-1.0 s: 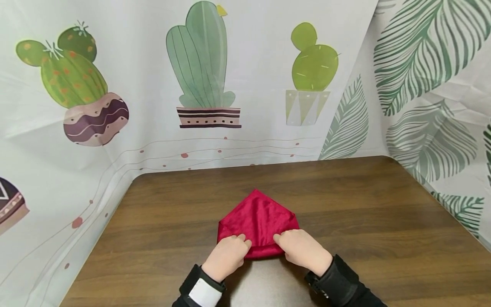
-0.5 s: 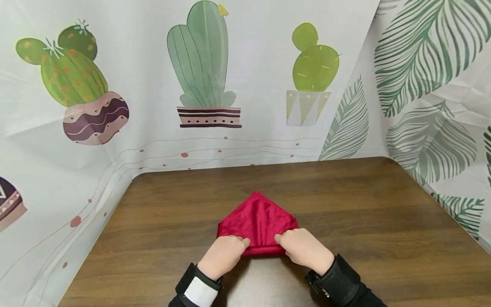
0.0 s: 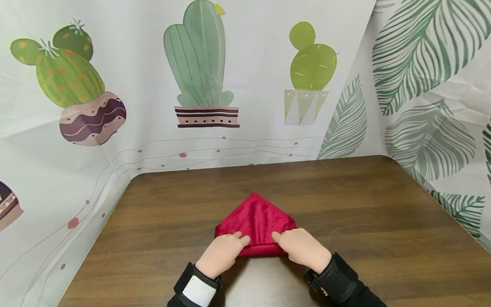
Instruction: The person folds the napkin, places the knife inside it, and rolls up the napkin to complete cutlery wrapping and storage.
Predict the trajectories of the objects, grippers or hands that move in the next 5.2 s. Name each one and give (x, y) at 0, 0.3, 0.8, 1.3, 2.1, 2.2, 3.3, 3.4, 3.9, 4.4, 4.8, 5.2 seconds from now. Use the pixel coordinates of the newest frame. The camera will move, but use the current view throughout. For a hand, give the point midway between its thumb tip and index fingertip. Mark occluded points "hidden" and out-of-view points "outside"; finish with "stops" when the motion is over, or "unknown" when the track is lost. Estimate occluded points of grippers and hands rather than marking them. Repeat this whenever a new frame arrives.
left hand: (237, 246) (237, 247) (237, 243) (235, 246) (239, 254) (238, 253) (235, 245) (235, 246) (234, 245) (233, 244) (230, 245) (227, 243)

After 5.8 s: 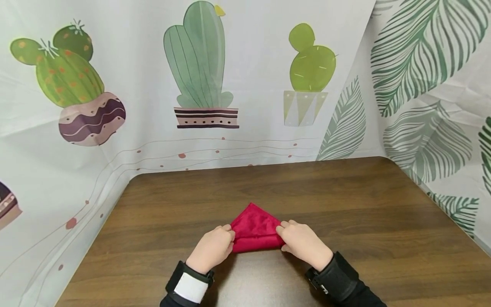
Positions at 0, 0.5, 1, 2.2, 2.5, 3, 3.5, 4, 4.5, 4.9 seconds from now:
red satin napkin: (255, 232) (255, 235) (255, 238) (256, 240) stops
left hand: (227, 243) (224, 250) (227, 252) (228, 253) (228, 251) (227, 249) (229, 244) (229, 242) (234, 250) (231, 253)

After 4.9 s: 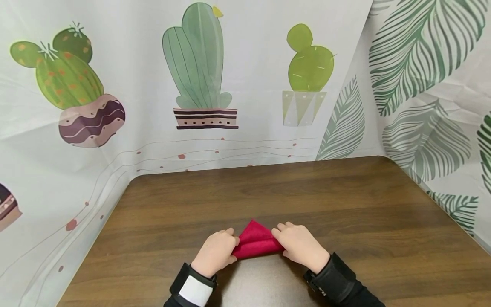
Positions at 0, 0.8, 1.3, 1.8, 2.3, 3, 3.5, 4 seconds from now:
red satin napkin: (255, 242) (258, 245) (258, 248) (259, 248) (258, 245) (257, 247) (257, 242) (254, 211)
left hand: (231, 253) (234, 252) (232, 251) (234, 245) (237, 246) (239, 248) (240, 238) (237, 207)
right hand: (277, 246) (279, 247) (279, 246) (278, 243) (276, 240) (272, 245) (270, 236) (264, 209)

